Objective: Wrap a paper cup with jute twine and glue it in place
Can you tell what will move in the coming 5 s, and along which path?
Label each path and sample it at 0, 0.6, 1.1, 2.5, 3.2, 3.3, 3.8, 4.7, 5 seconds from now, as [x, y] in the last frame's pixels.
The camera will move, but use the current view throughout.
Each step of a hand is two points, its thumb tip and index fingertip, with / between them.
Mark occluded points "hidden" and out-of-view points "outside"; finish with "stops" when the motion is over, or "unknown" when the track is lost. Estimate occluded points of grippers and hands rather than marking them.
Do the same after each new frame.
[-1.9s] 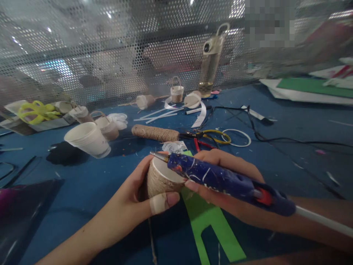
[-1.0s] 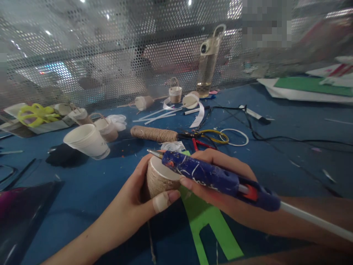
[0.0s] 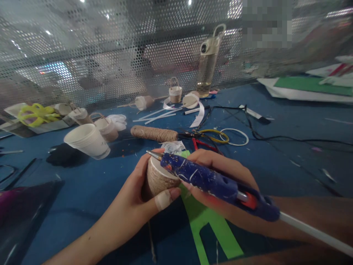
twine-wrapped paper cup: [160, 180] [160, 180] [160, 179] [159, 175] [161, 179] [163, 182] [163, 182] [161, 188] [160, 190]
blue hot glue gun: [215, 184] [216, 185] [217, 185] [226, 181] [222, 183] [221, 182] [221, 184] [209, 188] [209, 188]
left hand: [184, 181]/[170, 153] [185, 184]/[169, 152] [184, 182]/[170, 151] [176, 183]/[163, 152] [178, 193]/[169, 156] [181, 197]/[173, 160] [185, 198]/[176, 165] [176, 206]/[172, 161] [176, 211]/[172, 162]
right hand: [188, 192]/[193, 181] [186, 192]/[192, 183] [186, 189]/[193, 183] [189, 183]/[198, 177] [190, 191]/[194, 176] [190, 189]/[195, 174] [188, 191]/[195, 179] [186, 197]/[191, 186] [186, 198]/[191, 186]

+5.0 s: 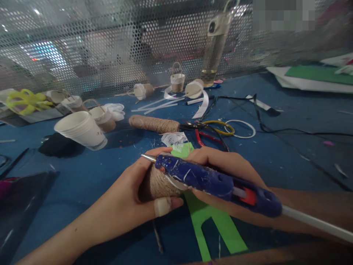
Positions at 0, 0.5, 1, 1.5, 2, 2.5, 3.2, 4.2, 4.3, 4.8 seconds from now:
twine-wrapped paper cup: [161, 183] [161, 187] [162, 189] [162, 190] [161, 192] [162, 194] [163, 194] [161, 180] [161, 179] [159, 174]
blue hot glue gun: [214, 182] [213, 185] [213, 187] [216, 190] [219, 192] [221, 195] [220, 195] [229, 183] [228, 181] [237, 179]
left hand: [177, 206]/[174, 154] [179, 205]/[177, 156] [180, 205]/[175, 155] [181, 205]/[175, 156] [179, 207]/[179, 157] [177, 213]/[179, 159] [172, 209]/[179, 157] [178, 200]/[170, 152] [178, 199]/[170, 151] [178, 192]/[171, 157]
right hand: [189, 192]/[195, 179] [189, 191]/[192, 182] [191, 196]/[192, 184] [192, 195]/[190, 184] [196, 197]/[192, 186] [197, 190]/[192, 187] [196, 200]/[193, 188] [196, 187]/[203, 180] [195, 186]/[203, 179] [198, 181]/[203, 172]

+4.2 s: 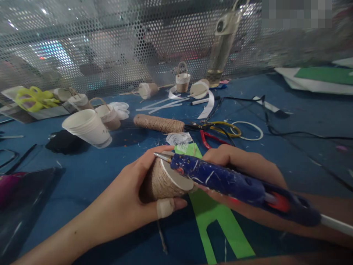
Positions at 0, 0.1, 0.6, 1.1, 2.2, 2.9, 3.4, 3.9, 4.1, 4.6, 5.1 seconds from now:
twine-wrapped paper cup: [167, 180] [166, 179] [165, 175] [164, 172] [164, 173] [164, 174] [165, 182] [166, 188] stops
blue hot glue gun: [238, 186] [237, 184] [247, 182] [250, 183] [254, 190] [251, 192] [241, 192] [230, 194] [230, 195] stops
left hand: [184, 201]/[176, 152] [184, 200]/[176, 151] [184, 193]/[177, 157] [187, 192]/[173, 148] [184, 192]/[172, 145] [188, 194]/[172, 147] [179, 204]/[179, 154] [180, 208]/[180, 158] stops
right hand: [202, 189]/[211, 182] [202, 187]/[210, 181] [205, 183]/[211, 174] [206, 180]/[217, 175] [208, 192]/[223, 185] [216, 194]/[220, 188] [210, 191]/[213, 186] [205, 191]/[207, 187] stops

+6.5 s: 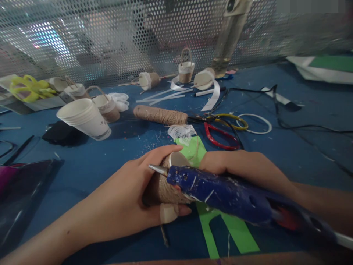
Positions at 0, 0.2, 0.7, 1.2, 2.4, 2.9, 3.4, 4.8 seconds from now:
left hand: [192, 207]/[187, 150] [193, 208]/[187, 149] [192, 207]/[188, 150] [193, 209]/[188, 151] [191, 208]/[187, 149] [189, 207]/[187, 149] [179, 203]/[184, 148] [188, 202]/[185, 148]

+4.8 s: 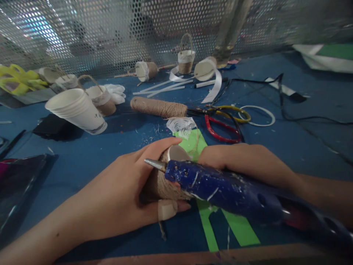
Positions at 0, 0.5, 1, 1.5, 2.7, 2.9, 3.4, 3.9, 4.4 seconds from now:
twine-wrapped paper cup: [167, 185] [167, 185] [167, 184] [167, 184] [167, 184] [166, 182] [166, 180] stops
blue hot glue gun: [248, 199] [248, 199] [241, 196] [241, 196] [240, 196] [241, 195] [240, 193] [238, 191] [237, 191]
left hand: [187, 197]/[184, 141] [181, 202]/[183, 141] [189, 203]/[185, 141] [186, 202]/[186, 143] [187, 200]/[186, 142] [185, 199]/[184, 141] [183, 193]/[177, 143] [185, 194]/[177, 145] [184, 196]/[175, 146]
right hand: [207, 187]/[202, 186] [208, 189]/[215, 186] [211, 203]/[218, 185] [209, 200]/[216, 183] [210, 200]/[215, 182] [208, 195]/[217, 182] [207, 190]/[214, 181] [209, 189]/[220, 181] [208, 187]/[219, 182]

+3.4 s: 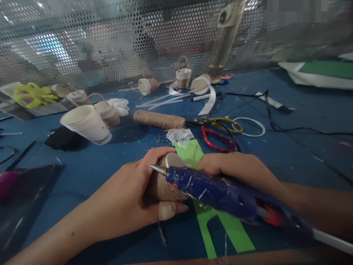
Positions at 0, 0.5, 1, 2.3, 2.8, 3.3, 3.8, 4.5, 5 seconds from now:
left hand: [182, 199]/[177, 153] [184, 201]/[176, 155] [183, 203]/[175, 156] [183, 201]/[179, 155] [183, 201]/[180, 155] [188, 206]/[183, 156] [187, 207]/[179, 155] [182, 193]/[176, 151] [182, 197]/[179, 151]

